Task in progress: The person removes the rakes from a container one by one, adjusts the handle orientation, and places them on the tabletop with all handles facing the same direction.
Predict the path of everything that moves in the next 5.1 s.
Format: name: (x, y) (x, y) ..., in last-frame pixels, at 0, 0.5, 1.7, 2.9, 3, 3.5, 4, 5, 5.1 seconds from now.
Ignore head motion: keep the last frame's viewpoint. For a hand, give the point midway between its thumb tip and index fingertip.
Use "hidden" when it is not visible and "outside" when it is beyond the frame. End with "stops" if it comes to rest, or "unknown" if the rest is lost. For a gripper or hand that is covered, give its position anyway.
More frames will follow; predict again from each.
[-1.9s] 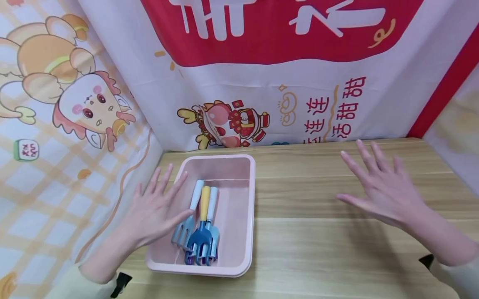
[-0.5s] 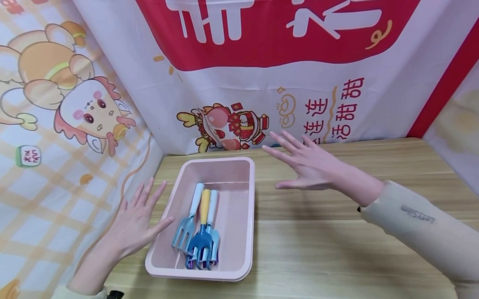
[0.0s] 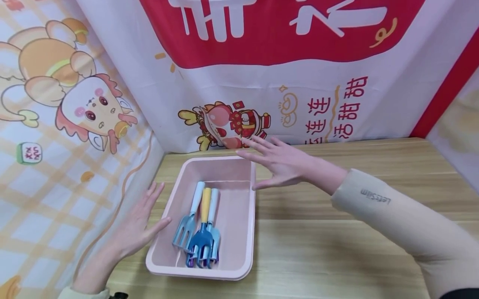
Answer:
blue rake with yellow handle: (204, 226) (204, 226) (204, 226) (217, 225) (219, 225) (220, 222) (221, 209) (239, 175) (244, 173)
left hand: (164, 200) (162, 204) (164, 214) stops
right hand: (241, 170) (214, 185) (201, 213) (219, 217) (221, 217) (218, 219) (220, 204) (242, 169) (248, 166)

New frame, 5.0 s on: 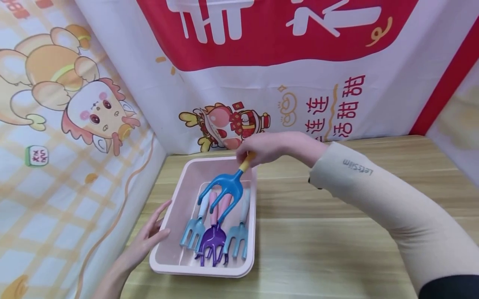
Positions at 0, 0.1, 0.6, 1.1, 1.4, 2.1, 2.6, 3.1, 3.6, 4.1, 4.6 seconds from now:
blue rake with yellow handle: (239, 174) (244, 171) (273, 161) (293, 157) (301, 157) (306, 161) (304, 167) (303, 169) (306, 168) (303, 172) (300, 177)
right hand: (242, 168) (248, 165) (279, 159) (299, 158) (306, 159) (309, 164) (307, 170) (305, 173) (305, 172) (302, 174) (300, 178)

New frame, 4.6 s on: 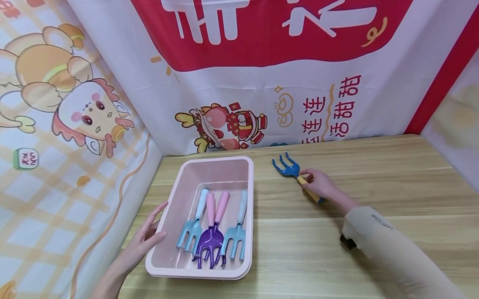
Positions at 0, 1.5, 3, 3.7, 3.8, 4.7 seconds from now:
blue rake with yellow handle: (298, 178) (292, 178) (287, 175) stops
right hand: (297, 178) (288, 176) (225, 177) (208, 194) (206, 197) (202, 218)

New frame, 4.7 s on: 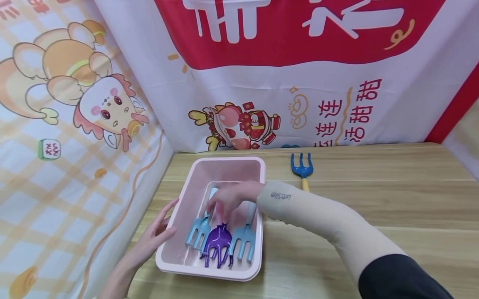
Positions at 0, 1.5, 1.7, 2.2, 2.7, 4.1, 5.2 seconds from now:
purple rake with pink handle: (221, 225) (231, 226) (231, 226) (231, 226) (229, 224) (236, 194) (290, 170)
right hand: (213, 217) (230, 224) (230, 224) (229, 223) (226, 222) (236, 189) (292, 170)

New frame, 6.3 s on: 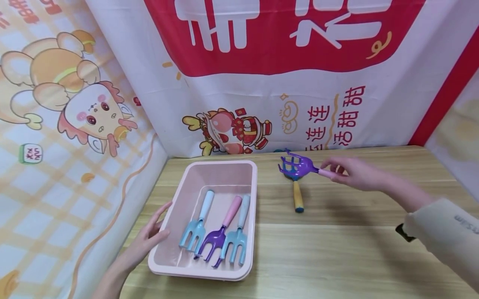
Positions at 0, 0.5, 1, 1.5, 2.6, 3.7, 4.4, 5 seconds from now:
purple rake with pink handle: (317, 170) (322, 176) (333, 178) (332, 179) (325, 182) (307, 173) stops
right hand: (320, 174) (322, 179) (330, 179) (327, 179) (318, 184) (313, 174) (271, 171) (236, 177)

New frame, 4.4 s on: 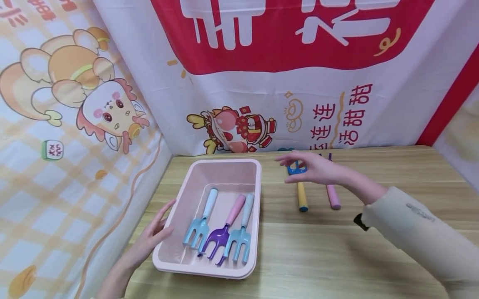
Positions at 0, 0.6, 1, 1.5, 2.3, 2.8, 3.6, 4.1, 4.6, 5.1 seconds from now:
purple rake with pink handle: (228, 226) (228, 226) (228, 226) (228, 226) (227, 224) (236, 224) (231, 221) (231, 217) (231, 203) (244, 189)
right hand: (276, 170) (240, 175) (228, 184) (220, 202) (222, 217) (232, 220) (228, 216) (230, 213) (232, 198) (248, 186)

